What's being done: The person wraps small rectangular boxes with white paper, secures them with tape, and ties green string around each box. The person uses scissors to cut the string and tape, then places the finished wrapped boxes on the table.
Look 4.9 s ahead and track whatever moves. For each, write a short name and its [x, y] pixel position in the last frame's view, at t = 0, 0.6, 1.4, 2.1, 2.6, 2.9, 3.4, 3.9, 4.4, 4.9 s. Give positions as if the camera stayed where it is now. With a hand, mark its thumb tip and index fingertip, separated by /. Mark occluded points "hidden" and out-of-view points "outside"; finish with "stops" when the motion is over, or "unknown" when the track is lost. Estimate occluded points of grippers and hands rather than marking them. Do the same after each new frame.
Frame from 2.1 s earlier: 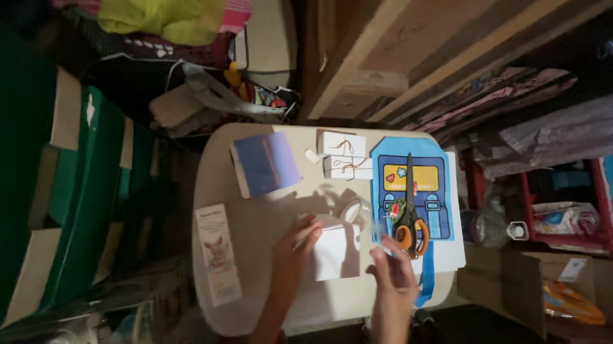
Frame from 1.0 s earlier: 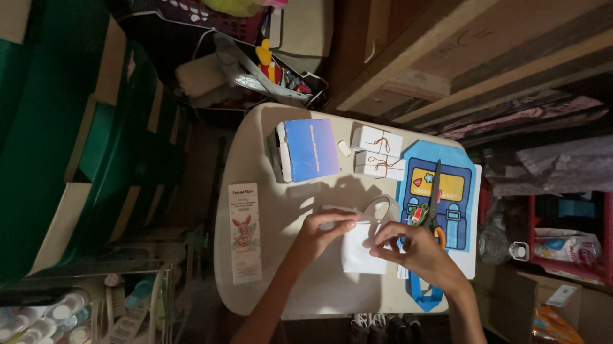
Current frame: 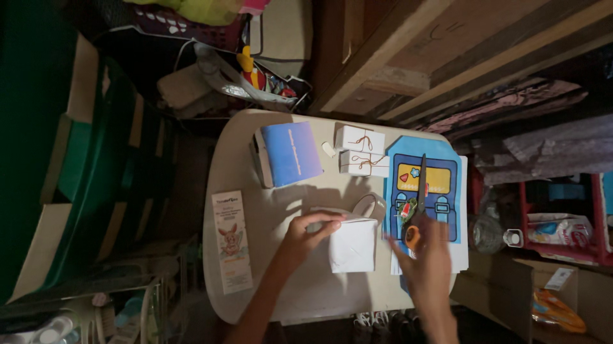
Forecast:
box wrapped in white paper: [349, 243] [351, 239] [356, 239] [316, 244] [332, 248] [330, 248] [341, 237] [341, 231] [362, 229] [362, 229]
orange-handled scissors: [420, 207] [420, 207] [420, 207] [420, 207] [420, 207] [420, 207] [420, 207] [420, 207] [433, 213] [450, 215]
left hand: [338, 226]/[342, 220] [335, 221]/[345, 217] [343, 243]/[348, 217] [301, 246]/[287, 215] [315, 286]/[331, 217] [309, 271]/[317, 224] [318, 250]/[298, 208] [326, 238]/[304, 214] [370, 245]/[368, 224] [426, 204]/[431, 196]
right hand: [386, 239]/[415, 226] [342, 261]/[359, 240] [322, 279]/[366, 243] [316, 289]/[358, 245] [334, 273]/[345, 225] [337, 273]/[342, 228] [356, 257]/[379, 224] [368, 238]/[366, 225] [430, 239]/[444, 237] [460, 237]/[463, 235]

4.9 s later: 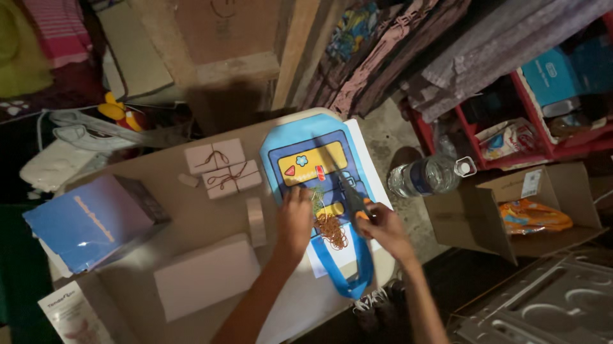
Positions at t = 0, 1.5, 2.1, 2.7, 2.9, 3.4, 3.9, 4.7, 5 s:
orange-handled scissors: [351, 196] hidden hidden hidden hidden hidden hidden outside outside
bundle of green string: [314, 200] [407, 258] [481, 274] [534, 343] outside outside [434, 318] [415, 213] [413, 208]
small red and white paper label: hidden [490, 230] hidden hidden hidden hidden hidden [570, 196] [528, 188]
left hand: [305, 204]/[308, 193] outside/[593, 226] unknown
right hand: [358, 220]/[362, 216] outside unknown

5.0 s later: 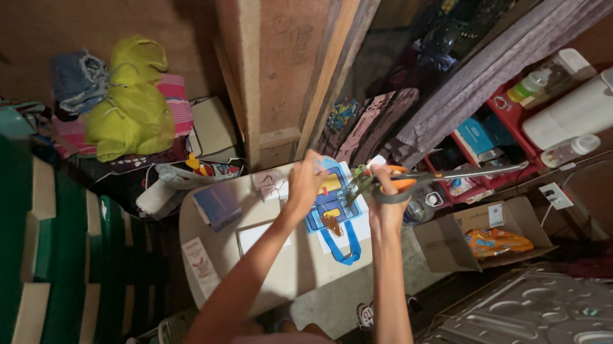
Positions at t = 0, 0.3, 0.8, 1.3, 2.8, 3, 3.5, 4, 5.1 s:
orange-handled scissors: [431, 177] [436, 176] [374, 167] [374, 132] [448, 107] [464, 131] [501, 111] [467, 110] [610, 124]
bundle of green string: [357, 184] [363, 177] [321, 158] [327, 168] [351, 167] [348, 153] [372, 153] [387, 165] [206, 171]
small red and white paper label: [374, 165] [375, 166] hidden hidden [303, 251] stops
left hand: [323, 174]/[319, 165] [362, 185]/[362, 169] [332, 160]/[332, 152] [338, 151]/[341, 137] [286, 85]/[291, 111] [231, 91]/[238, 102] [211, 163]/[207, 159] [395, 160]/[396, 157] [195, 167]/[199, 162]
right hand: [377, 171]/[388, 169] [376, 173]/[389, 171] [352, 171]/[364, 172] [364, 152]/[372, 152] [391, 146]/[396, 142] [418, 139]/[426, 134] [434, 129]/[442, 125] [420, 155]/[429, 142] [600, 135]/[560, 144]

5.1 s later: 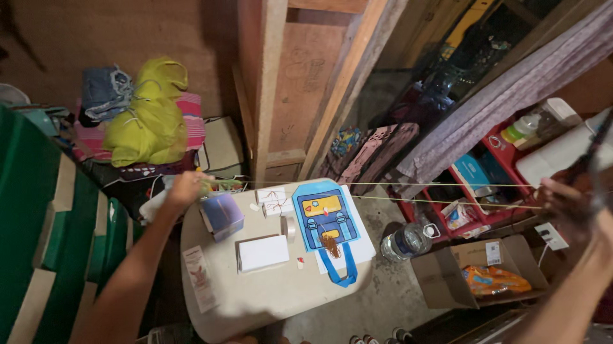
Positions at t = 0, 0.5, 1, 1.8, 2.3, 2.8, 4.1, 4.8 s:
orange-handled scissors: [589, 167] [467, 203] [376, 230] [301, 253] [309, 238] [307, 236] [340, 240] [333, 234]
bundle of green string: [220, 184] [271, 176] [309, 172] [319, 172] [319, 176] [312, 183] [250, 223] [250, 223]
left hand: [209, 182]/[213, 178] [274, 166]/[264, 166] [315, 163]/[306, 159] [318, 164]/[311, 157] [319, 167]/[312, 163] [310, 180]/[304, 174] [312, 246]/[306, 242] [324, 215]/[322, 204]
right hand: [581, 176]/[546, 183] [393, 214]/[387, 227] [383, 229]/[364, 243] [326, 263]/[288, 280] [333, 250]/[292, 260] [320, 243]/[299, 260] [337, 257]/[343, 251] [334, 222]/[330, 223]

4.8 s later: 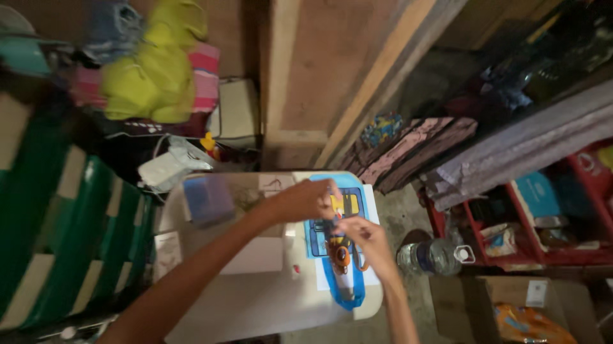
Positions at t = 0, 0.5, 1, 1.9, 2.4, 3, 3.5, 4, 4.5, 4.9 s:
box wrapped in white paper: [253, 256] [253, 256] [253, 256] [253, 256] [259, 256] [245, 289] [225, 285] [237, 275] [237, 275] [228, 278]
single length of green string: [335, 215] [289, 216] [259, 245] [257, 261] [264, 259] [222, 244] [218, 244] [237, 276] [233, 262] [250, 256]
left hand: [332, 220]/[333, 204] [212, 160]/[223, 156] [231, 199]/[229, 195] [257, 224]/[255, 228] [265, 231]/[262, 232] [226, 275]/[228, 268] [207, 280]/[205, 266] [220, 276]/[215, 262] [220, 252]/[221, 236] [249, 263]/[255, 248]
right hand: [344, 228]/[338, 226] [364, 256]/[358, 261] [300, 308]/[294, 307] [268, 292]/[277, 298] [273, 276]/[259, 271] [263, 294]/[260, 285] [249, 285]/[249, 273] [278, 274]/[271, 270] [255, 254]/[248, 254] [256, 244]/[248, 241]

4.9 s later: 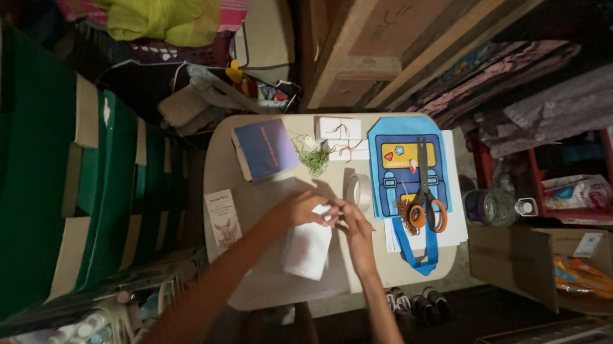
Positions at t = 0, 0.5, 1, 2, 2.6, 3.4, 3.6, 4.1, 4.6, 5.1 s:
box wrapped in white paper: [309, 243] [304, 236] [297, 242] [291, 242] [291, 242] [291, 242] [291, 242] [291, 242] [287, 246] [290, 259]
single length of green string: [330, 218] [308, 213] [304, 223] [305, 220] [302, 225] [306, 220] [310, 224] [314, 230] [311, 237] [317, 251]
left hand: [325, 223]/[327, 206] [283, 231]/[277, 220] [292, 227]/[286, 227] [297, 218]/[294, 219] [294, 233]/[297, 232] [303, 213]/[299, 222] [306, 241]/[304, 252] [292, 296]/[302, 304] [292, 278]/[295, 270] [273, 258]/[276, 243]
right hand: [348, 208]/[332, 202] [335, 201]/[320, 200] [325, 215]/[316, 209] [319, 213]/[305, 218] [316, 231]/[314, 229] [322, 217]/[314, 213] [331, 195]/[320, 199] [331, 183]/[328, 189] [317, 207]/[310, 204] [362, 244]/[352, 243]

